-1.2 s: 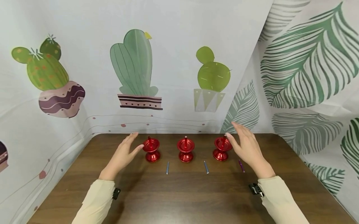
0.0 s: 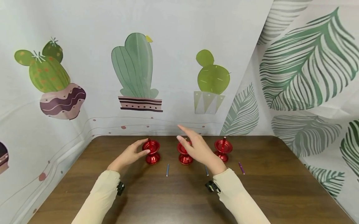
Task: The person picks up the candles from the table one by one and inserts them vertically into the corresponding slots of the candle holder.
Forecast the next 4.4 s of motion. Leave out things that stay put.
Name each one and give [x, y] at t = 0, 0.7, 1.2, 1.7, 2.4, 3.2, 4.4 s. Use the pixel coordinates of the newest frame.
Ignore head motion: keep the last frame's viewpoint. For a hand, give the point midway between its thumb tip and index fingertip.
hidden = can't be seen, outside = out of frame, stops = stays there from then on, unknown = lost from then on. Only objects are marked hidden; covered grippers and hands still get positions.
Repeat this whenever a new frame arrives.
thin blue candle: [168, 170] [168, 170] [168, 170] [168, 170] [163, 170] [158, 154] [153, 134]
right hand: [178, 133] [161, 149] [163, 160] [167, 169] [169, 171] [163, 159] [153, 137]

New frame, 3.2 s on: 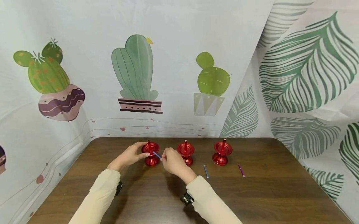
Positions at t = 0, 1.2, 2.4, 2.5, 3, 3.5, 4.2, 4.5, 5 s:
thin blue candle: [158, 156] [153, 136] [148, 137] stops
left hand: [148, 149] [148, 149] [148, 148] [148, 148] [149, 148] [147, 146] [150, 135] [165, 135] [181, 144]
right hand: [163, 160] [153, 138] [147, 138] [147, 138] [147, 138] [150, 140] [167, 126] [183, 126] [195, 140]

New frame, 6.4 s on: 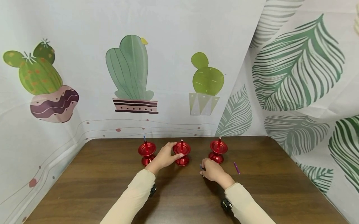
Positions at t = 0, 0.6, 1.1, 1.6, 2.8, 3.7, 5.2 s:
thin blue candle: [201, 167] [198, 165] [197, 151] [190, 134] [183, 135] stops
left hand: [180, 150] [180, 149] [180, 149] [180, 150] [180, 149] [197, 144] [219, 147]
right hand: [203, 172] [204, 167] [200, 153] [189, 137] [182, 138] [209, 129] [237, 164]

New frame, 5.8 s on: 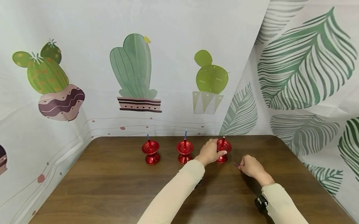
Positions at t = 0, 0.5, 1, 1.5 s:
thin purple candle: [237, 166] [240, 150] [235, 136] [228, 131]
right hand: [242, 168] [243, 154] [237, 138] [230, 131]

